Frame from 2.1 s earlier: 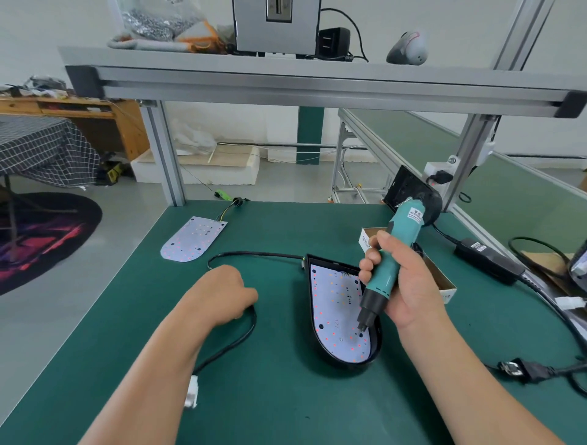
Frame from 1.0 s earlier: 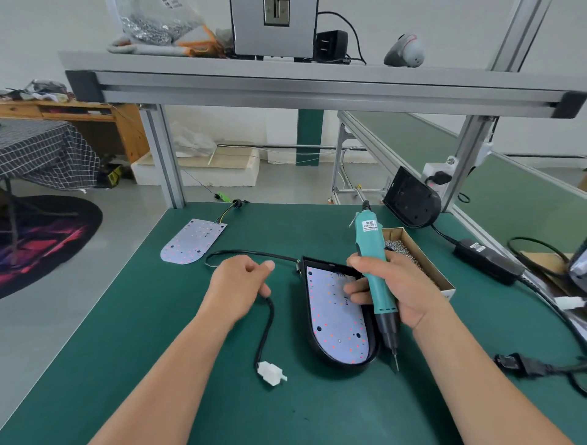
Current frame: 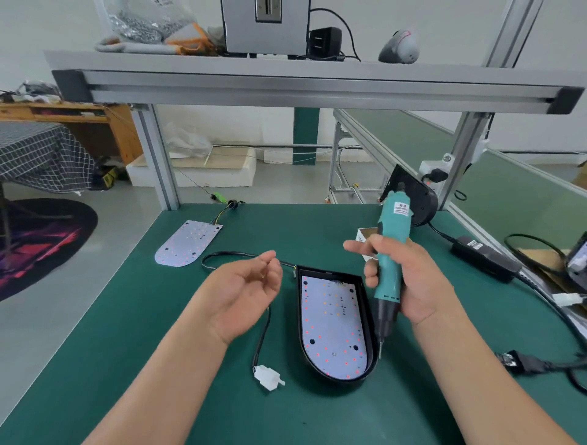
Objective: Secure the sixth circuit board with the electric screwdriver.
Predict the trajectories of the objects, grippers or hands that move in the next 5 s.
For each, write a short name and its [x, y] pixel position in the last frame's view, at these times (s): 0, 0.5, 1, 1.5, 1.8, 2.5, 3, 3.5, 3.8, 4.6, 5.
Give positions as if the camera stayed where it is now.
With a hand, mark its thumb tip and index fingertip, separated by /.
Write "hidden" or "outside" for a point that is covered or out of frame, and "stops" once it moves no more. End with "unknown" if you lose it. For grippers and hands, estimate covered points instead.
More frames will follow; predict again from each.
teal electric screwdriver: [391, 264] [393, 259] [408, 255] [424, 242] [423, 239] [424, 240] [423, 240] [423, 240] [430, 234] [419, 246] [432, 245]
left hand: [269, 268]/[280, 258] [287, 261]/[295, 260] [313, 286]/[320, 287] [321, 299]/[324, 298] [314, 289]/[320, 293] [316, 287]/[322, 293] [317, 288]/[323, 295] [319, 288]/[324, 299] [318, 283]/[324, 290] [306, 278]/[324, 281] [308, 288]/[283, 279]
right hand: [370, 240]/[369, 242] [385, 234]/[378, 241] [419, 219]/[401, 232] [433, 206]/[419, 213] [425, 203]/[417, 214] [424, 205]/[416, 216] [423, 207]/[414, 216] [422, 206]/[414, 216] [419, 206]/[409, 216] [424, 212]/[409, 223] [421, 215]/[425, 228]

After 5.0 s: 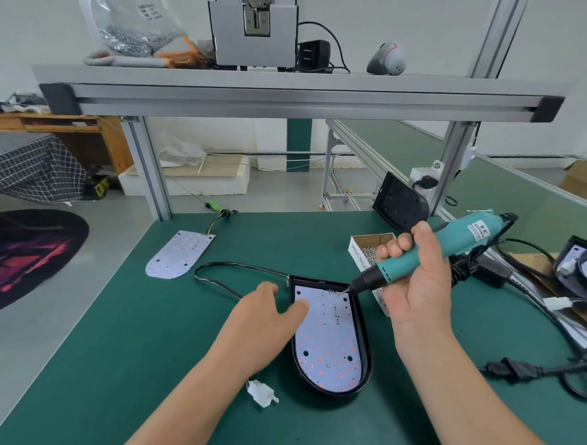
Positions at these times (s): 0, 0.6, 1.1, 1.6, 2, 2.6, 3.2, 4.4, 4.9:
teal electric screwdriver: [424, 253] [426, 245] [412, 238] [413, 241] [424, 247] [420, 253] [422, 253] [421, 252] [415, 254]
left hand: [301, 298]/[277, 289] [300, 319]/[287, 319] [302, 320]/[293, 316] [303, 320]/[297, 313] [305, 294]/[295, 307] [300, 275]/[297, 286] [315, 298]/[321, 295] [320, 302]/[321, 294] [314, 298]/[315, 288]
right hand: [412, 223]/[416, 236] [396, 228]/[406, 235] [372, 234]/[380, 243] [375, 239]/[380, 238] [410, 222]/[404, 227] [418, 219]/[410, 229] [423, 218]/[414, 227] [418, 219]/[411, 228] [422, 223]/[404, 230]

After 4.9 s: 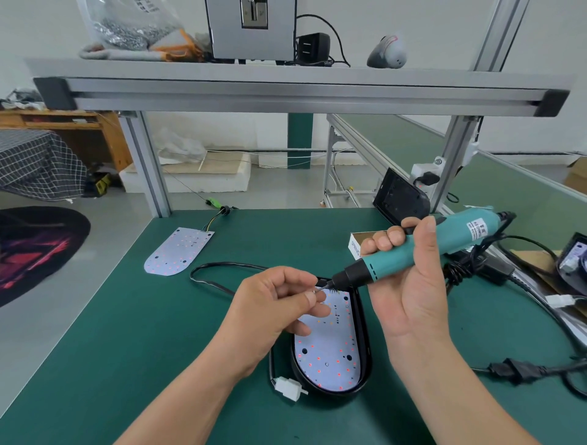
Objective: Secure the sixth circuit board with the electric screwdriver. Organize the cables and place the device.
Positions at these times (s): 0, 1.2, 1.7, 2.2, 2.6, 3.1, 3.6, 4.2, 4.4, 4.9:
teal electric screwdriver: [415, 250] [379, 245] [354, 233] [368, 239] [409, 240] [484, 288] [474, 289] [480, 296] stops
black housing with white circuit board and cable: [330, 336] [328, 335] [330, 335] [327, 333] [327, 330] [325, 322] [317, 300] [318, 290] [322, 321] [313, 336]
left hand: [312, 295]/[313, 285] [302, 316]/[300, 310] [296, 318]/[291, 313] [299, 317]/[304, 306] [294, 313]/[296, 311] [293, 307]/[291, 311] [295, 293]/[292, 302] [241, 249]/[297, 271] [248, 250]/[291, 277] [285, 268]/[293, 266]
right hand: [422, 219]/[404, 226] [361, 223]/[364, 230] [309, 236]/[323, 244] [338, 233]/[333, 227] [388, 214]/[387, 229] [462, 270]/[466, 273] [456, 269]/[460, 250] [361, 300]/[337, 276] [355, 329]/[327, 305] [314, 388]/[313, 326]

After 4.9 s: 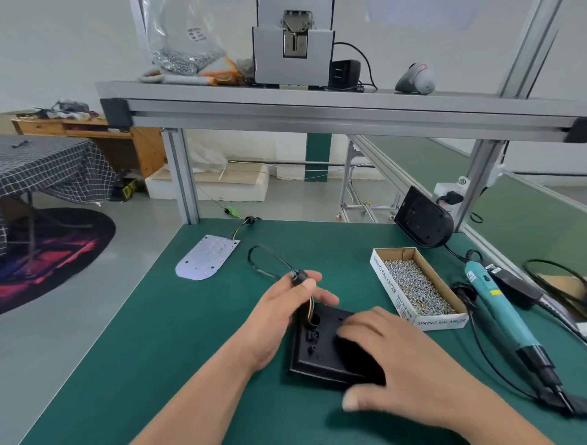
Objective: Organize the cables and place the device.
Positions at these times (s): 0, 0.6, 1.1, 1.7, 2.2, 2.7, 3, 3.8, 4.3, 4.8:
black housing with white circuit board and cable: [339, 347] [338, 356] [337, 354] [342, 353] [340, 354] [341, 354] [341, 355] [362, 347] [358, 344] [352, 323]
left hand: [314, 279]/[319, 278] [335, 302]/[341, 307] [324, 304]/[324, 312] [318, 294]/[329, 286] [329, 309]/[329, 315] [319, 318]/[322, 321] [316, 320]/[320, 321] [346, 387]/[332, 288] [337, 368]/[334, 304] [334, 327]/[317, 276]
right hand: [340, 397]/[338, 338] [323, 268]/[317, 279] [333, 267]/[329, 282] [334, 264]/[333, 264] [341, 267]/[340, 268] [346, 264]/[344, 269] [347, 264]/[343, 268] [374, 258]/[366, 268] [337, 315]/[323, 289] [347, 293]/[336, 273]

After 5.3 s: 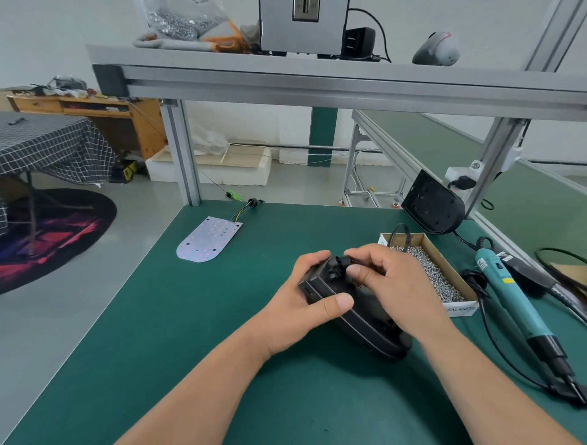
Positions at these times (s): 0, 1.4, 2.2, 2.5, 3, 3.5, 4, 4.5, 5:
black housing with white circuit board and cable: [356, 308] [353, 309] [349, 301] [374, 281] [365, 282] [347, 285] [351, 303] [347, 306] [464, 215]
left hand: [344, 303]/[329, 259] [341, 309]/[331, 264] [342, 287]/[324, 265] [351, 304]/[328, 259] [312, 285]/[308, 291] [318, 279]/[331, 258] [312, 260]/[325, 288] [315, 254]/[340, 268] [316, 264]/[332, 272]
right hand: [349, 269]/[344, 256] [348, 264]/[333, 254] [348, 345]/[351, 250] [381, 290]/[369, 235] [383, 279]/[368, 262] [363, 267]/[356, 258] [360, 282]/[354, 260] [358, 289]/[351, 277] [474, 218]/[458, 209]

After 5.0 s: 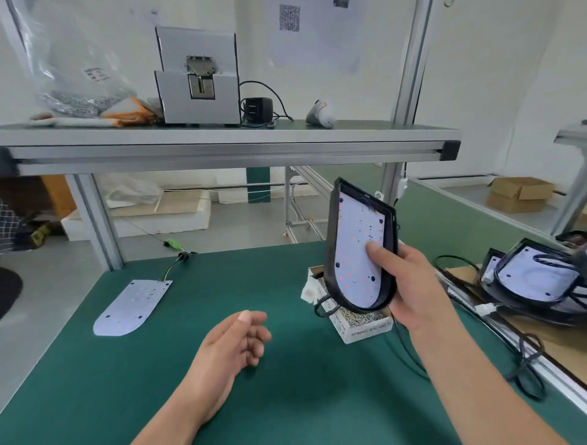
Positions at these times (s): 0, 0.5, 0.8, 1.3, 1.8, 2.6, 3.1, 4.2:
black housing with white circuit board and cable: [361, 247] [528, 213] [569, 230] [559, 256] [561, 265] [561, 256] [558, 262] hidden
right hand: [368, 249]/[357, 242] [536, 219]/[527, 218] [579, 238]/outside outside/[586, 223] [540, 274]/[566, 245] [526, 279]/[566, 273] [512, 274]/[540, 260] [370, 234]/[372, 237]

